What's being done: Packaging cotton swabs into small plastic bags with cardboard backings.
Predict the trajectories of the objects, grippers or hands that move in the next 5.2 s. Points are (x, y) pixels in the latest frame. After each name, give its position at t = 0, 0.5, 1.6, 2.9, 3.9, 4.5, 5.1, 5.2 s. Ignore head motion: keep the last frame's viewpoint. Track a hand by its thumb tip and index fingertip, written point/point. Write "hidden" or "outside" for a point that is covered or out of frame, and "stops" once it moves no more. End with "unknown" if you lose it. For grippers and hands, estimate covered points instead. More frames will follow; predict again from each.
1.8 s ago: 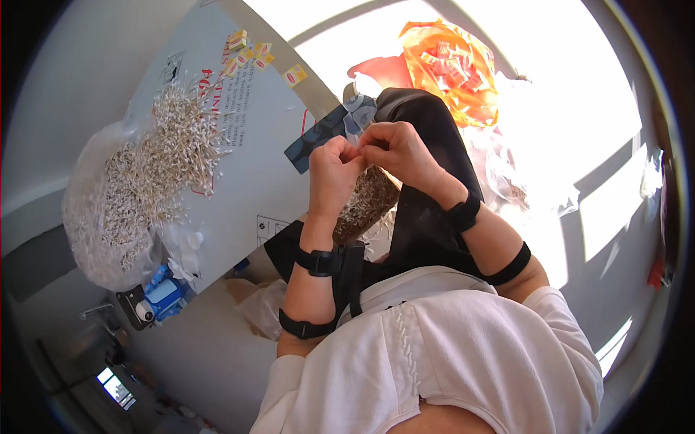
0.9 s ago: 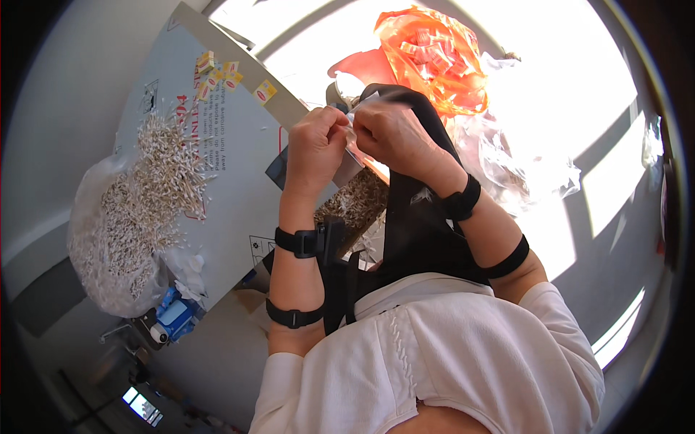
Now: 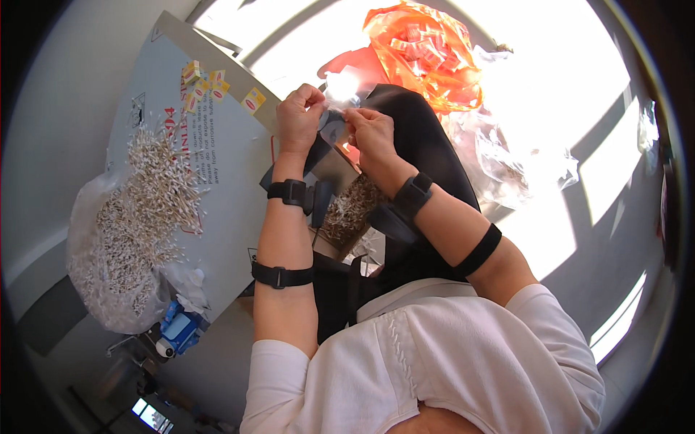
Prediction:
small clear plastic bag: (345, 93) (340, 103) (322, 131) stops
small bunch of cotton swabs: hidden hidden (172, 216) (192, 222) (198, 239) (198, 239) (198, 239) (211, 230)
wooden cotton swab: hidden hidden hidden (254, 203) (242, 211) (263, 209) hidden hidden
wooden cotton swab: hidden hidden hidden hidden (215, 219) (236, 211) (220, 191) hidden
left hand: (325, 102)/(320, 100) (319, 103)/(320, 102) (211, 192)/(205, 187) (231, 202)/(214, 200) (218, 227)/(218, 228) (235, 225)/(229, 223) (236, 199)/(229, 195) (243, 208)/(236, 203)
right hand: (344, 106)/(342, 114) (334, 126)/(334, 131) (281, 194)/(285, 189) (267, 188)/(263, 187) (256, 197)/(236, 184) (280, 205)/(280, 201) (286, 203)/(285, 196) (275, 196)/(273, 191)

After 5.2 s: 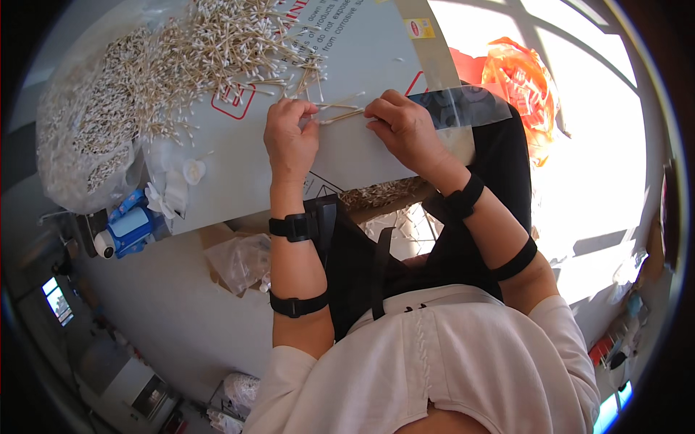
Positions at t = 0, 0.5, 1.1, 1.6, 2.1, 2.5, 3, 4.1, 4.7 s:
small bunch of cotton swabs: (341, 113) (336, 113) (340, 114) (344, 127) (345, 128) (346, 125) (346, 118) stops
left hand: (313, 118)/(311, 108) (322, 128)/(319, 118) (316, 126)/(307, 117) (317, 124)/(310, 122) (323, 98)/(315, 96) (314, 93)/(310, 86) (305, 99)/(295, 95) (317, 98)/(312, 95) (320, 92)/(317, 90)
right hand: (371, 128)/(374, 121) (361, 120)/(363, 116) (371, 147)/(367, 124) (366, 126)/(369, 124) (367, 127)/(368, 124) (369, 131)/(370, 122) (370, 126)/(369, 103) (357, 58)/(349, 49) (357, 78)/(353, 69)

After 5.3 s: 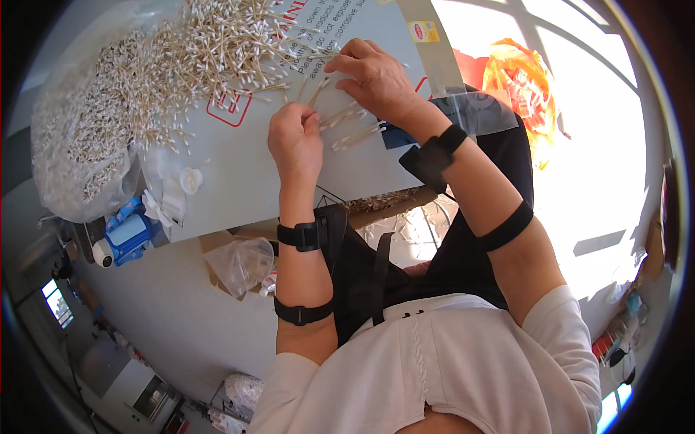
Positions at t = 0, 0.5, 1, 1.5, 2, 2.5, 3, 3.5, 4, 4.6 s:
small bunch of cotton swabs: (352, 128) (352, 128) (352, 128) (357, 120) (356, 123) (356, 123) (350, 122) (350, 124) (352, 118) (367, 121)
left hand: (314, 119)/(311, 118) (295, 119)/(291, 119) (338, 158)/(333, 156) (331, 105)/(325, 102) (327, 94)/(322, 98) (348, 150)/(340, 143) (382, 174)/(376, 160) (331, 124)/(314, 101) (343, 116)/(319, 92) (379, 150)/(357, 104)
right hand: (342, 83)/(336, 74) (347, 87)/(352, 84) (396, 185)/(405, 178) (354, 79)/(365, 76) (389, 88)/(394, 92) (363, 92)/(367, 83) (355, 53)/(359, 52) (359, 79)/(362, 73) (372, 106)/(377, 101) (348, 55)/(351, 44)

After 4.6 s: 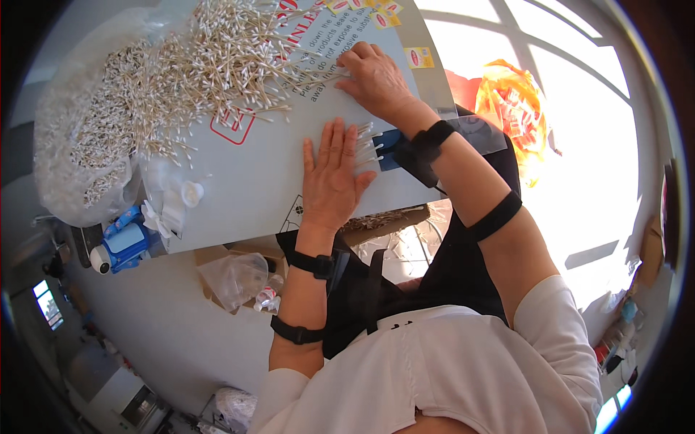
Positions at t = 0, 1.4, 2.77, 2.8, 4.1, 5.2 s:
small bunch of cotton swabs: (361, 144) (350, 150) (353, 151) (353, 151) (345, 151) (346, 146)
left hand: (372, 172)/(351, 128) (269, 124)/(264, 110) (294, 157)/(289, 158) (294, 158)/(289, 159) (309, 119)/(301, 117) (337, 178)/(316, 141)
right hand: (344, 81)/(347, 70) (368, 125)/(371, 122) (343, 216)/(348, 207) (343, 215)/(348, 207) (367, 141)/(367, 128) (370, 121)/(365, 113)

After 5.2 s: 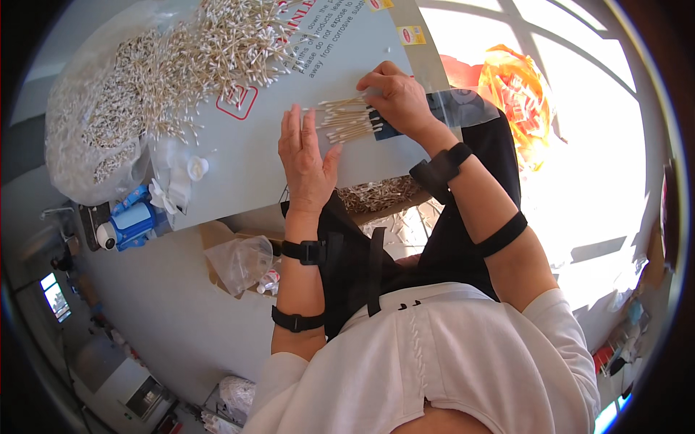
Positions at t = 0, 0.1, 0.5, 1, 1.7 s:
small bunch of cotton swabs: (347, 119) (347, 119) (351, 122) (367, 119) (367, 125)
left hand: (338, 150)/(317, 112) (337, 136)/(307, 97) (364, 141)/(322, 110) (382, 134)/(352, 92) (363, 110)/(333, 79)
right hand: (370, 95)/(365, 88) (367, 96)/(367, 92) (360, 94)/(358, 87) (392, 86)/(388, 76) (388, 104)/(387, 85)

